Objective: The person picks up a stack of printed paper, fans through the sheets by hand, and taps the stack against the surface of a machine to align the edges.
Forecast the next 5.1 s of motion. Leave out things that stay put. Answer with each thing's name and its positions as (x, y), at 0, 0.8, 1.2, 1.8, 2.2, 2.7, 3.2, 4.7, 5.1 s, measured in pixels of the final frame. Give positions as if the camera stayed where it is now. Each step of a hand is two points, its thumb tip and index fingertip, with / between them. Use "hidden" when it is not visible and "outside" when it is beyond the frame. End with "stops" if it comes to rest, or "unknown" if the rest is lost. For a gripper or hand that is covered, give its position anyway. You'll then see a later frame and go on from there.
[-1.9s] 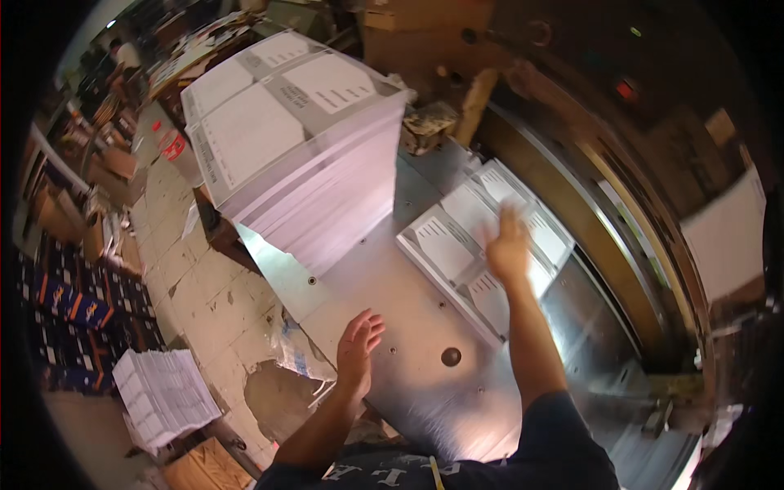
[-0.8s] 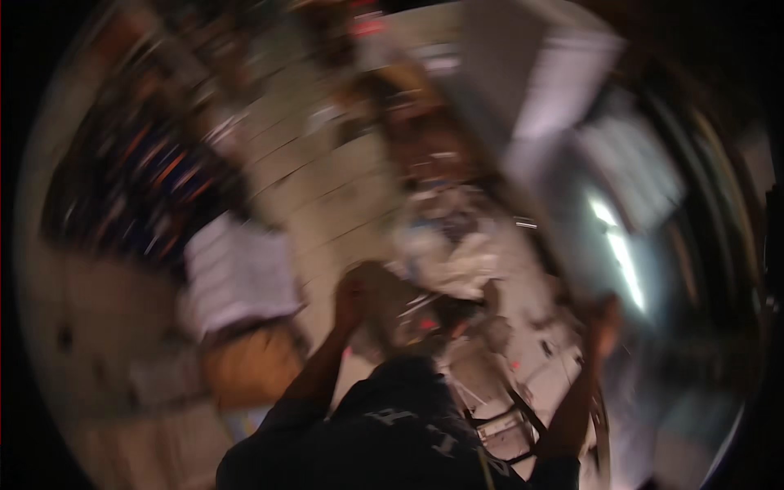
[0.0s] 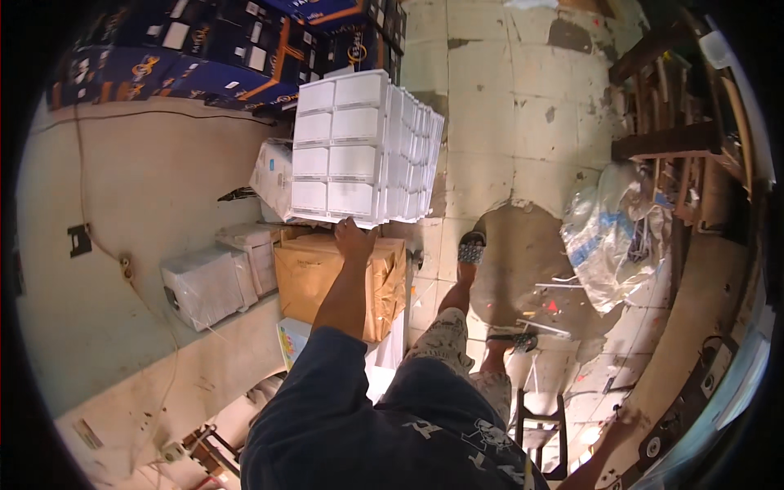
stack of printed paper sheets: (337, 145) (336, 138) (326, 134) (304, 138) (301, 115) (476, 426) hidden (644, 485) (663, 477)
left hand: (376, 230)/(350, 219) (361, 218)/(347, 208) (347, 210)/(338, 199) (336, 215)/(313, 200) (294, 168)/(278, 156) outside unknown
right hand: (630, 410)/(638, 409) (568, 381)/(578, 373) (518, 321)/(533, 304) (340, 188)/(335, 182) (418, 191)/(425, 155) (612, 398)/(662, 378) unknown

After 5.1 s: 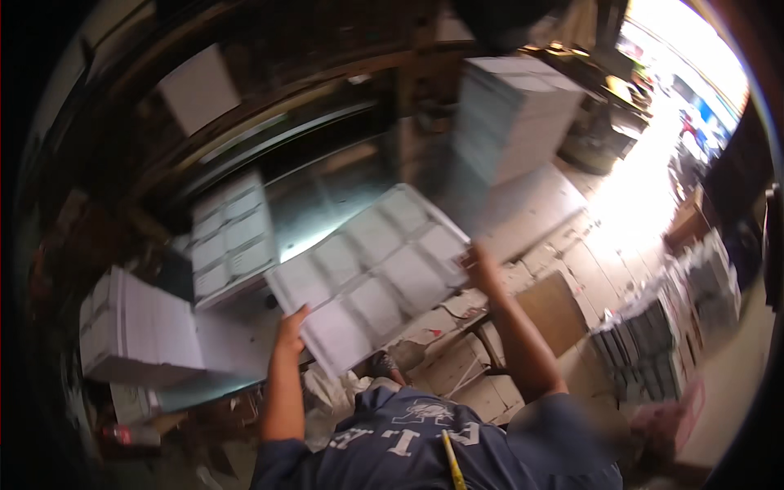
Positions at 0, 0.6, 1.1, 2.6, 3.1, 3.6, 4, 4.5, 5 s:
stack of printed paper sheets: (371, 273) (373, 268) (373, 259) (369, 238) (363, 236) (363, 234) (364, 234) (364, 231) (368, 226)
left hand: (306, 307)/(308, 303) (301, 282)/(305, 278) (302, 271)/(303, 271) (303, 243)/(295, 238) (285, 303)/(274, 287) (289, 268)/(274, 253) (294, 267)/(278, 253) (293, 262)/(280, 251) (286, 262)/(271, 248)
right hand: (451, 268)/(459, 261) (447, 213)/(456, 216) (443, 210)/(448, 199) (425, 198)/(432, 195) (482, 221)/(478, 205) (468, 213)/(468, 192) (467, 211)/(469, 191) (458, 211)/(458, 193) (447, 208)/(446, 195)

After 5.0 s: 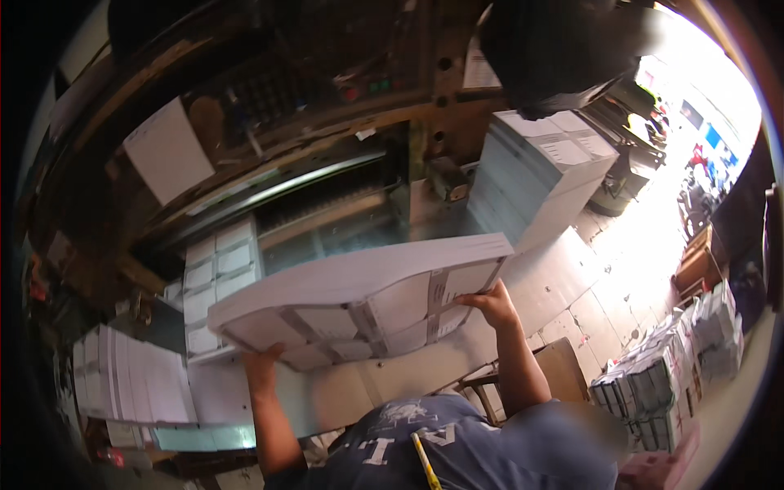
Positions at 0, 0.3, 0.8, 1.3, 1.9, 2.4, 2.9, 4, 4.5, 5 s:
stack of printed paper sheets: (370, 316) (375, 316) (366, 321) (378, 330) (374, 322) (382, 306) (363, 322) (374, 340) (373, 336) (377, 355)
left hand: (280, 344)/(265, 322) (278, 357)/(268, 336) (279, 359)/(267, 339) (304, 344)/(303, 336) (289, 357)/(276, 345) (330, 276)/(328, 259) (310, 304)/(309, 286) (313, 312)/(307, 296) (317, 296)/(312, 288) (341, 325)/(330, 305)
right hand: (460, 302)/(460, 285) (460, 302)/(461, 282) (452, 298)/(452, 279) (442, 288)/(456, 278) (403, 265)/(411, 240) (373, 244)/(364, 216) (397, 260)/(407, 253) (386, 267)/(393, 254) (404, 286)/(414, 275) (376, 312)/(380, 304)

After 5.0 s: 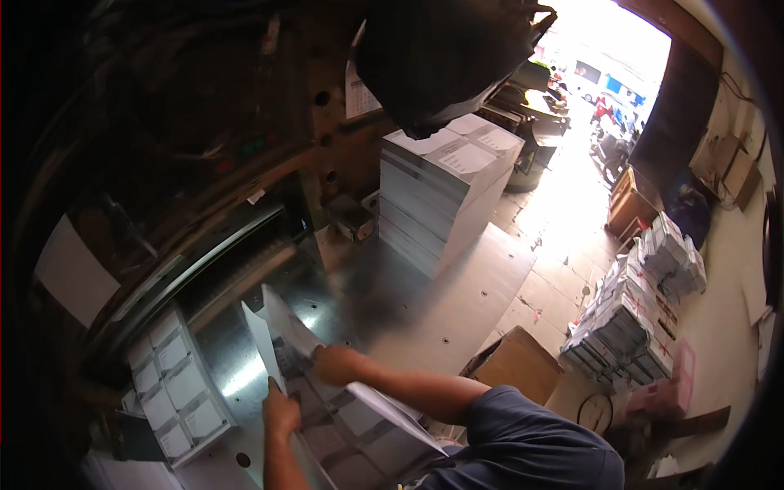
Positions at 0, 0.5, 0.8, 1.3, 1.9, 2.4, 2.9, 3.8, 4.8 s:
stack of printed paper sheets: (337, 410) (309, 425) (274, 418) (280, 410) (272, 386) (276, 397) (289, 402) (276, 391) (308, 381)
left hand: (291, 393)/(274, 377) (237, 444)/(234, 423) outside/(205, 457) (246, 462)/(222, 439) (248, 446)/(224, 424) (259, 455)/(227, 427) (261, 455)/(236, 432) (261, 462)/(233, 429) (260, 390)/(254, 381)
right hand: (320, 371)/(321, 360) (352, 353)/(341, 353) (387, 368)/(362, 350) (351, 369)/(342, 341) (345, 376)/(334, 344) (349, 377)/(344, 340) (361, 381)/(352, 350) (351, 382)/(340, 340) (365, 375)/(368, 354)

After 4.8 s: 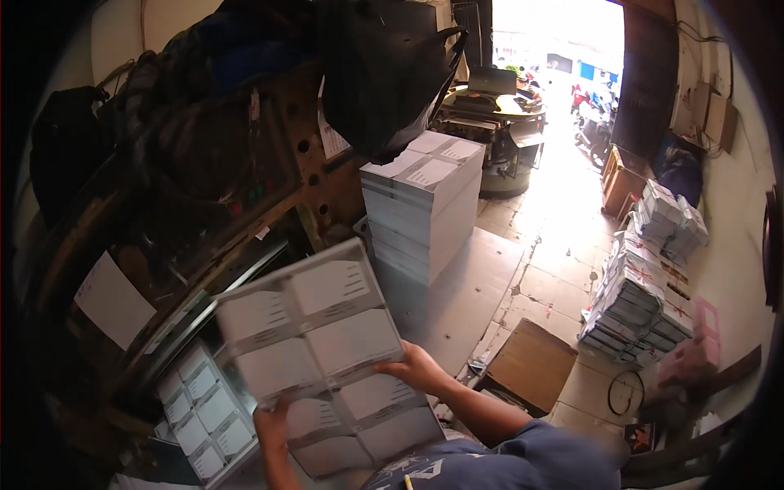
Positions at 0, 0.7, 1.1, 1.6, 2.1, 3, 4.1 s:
stack of printed paper sheets: (328, 383) (395, 386) (387, 387) (387, 407) (372, 431) (364, 398) (349, 398)
left hand: (286, 397)/(281, 393) (373, 429)/(366, 413) outside (387, 485)/(392, 471) outside (310, 452)/(306, 440) (293, 448)/(278, 437)
right hand: (376, 369)/(378, 352) (430, 382)/(429, 386) (428, 386)/(427, 391) (421, 406)/(421, 405) (490, 404)/(454, 422) (424, 360)/(420, 345) (426, 337)/(422, 315)

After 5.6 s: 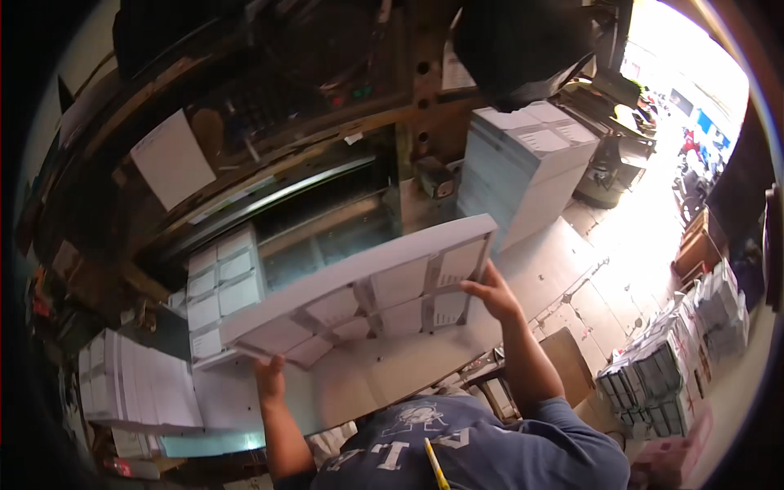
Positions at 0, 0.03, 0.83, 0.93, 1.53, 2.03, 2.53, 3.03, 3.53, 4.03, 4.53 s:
stack of printed paper sheets: (370, 303) (371, 300) (375, 295) (366, 291) (381, 287) (393, 350) (389, 351) (370, 372) (364, 399) (362, 430) (280, 352)
left hand: (284, 347)/(265, 324) (285, 345)/(265, 325) (277, 333)/(262, 317) (275, 335)/(258, 320) (280, 290)/(273, 278) (341, 305)/(334, 309) (326, 279)/(306, 266) (381, 471)/(414, 459) (380, 471)/(381, 462) outside (264, 449)/(256, 426)
right hand: (463, 281)/(465, 257) (464, 280)/(467, 255) (460, 276)/(465, 251) (455, 275)/(460, 248) (462, 278)/(465, 258) (471, 366)/(470, 361) (464, 385)/(466, 371) (436, 421)/(444, 407) (482, 442)/(442, 442) (419, 394)/(410, 384) (346, 327)/(345, 309)

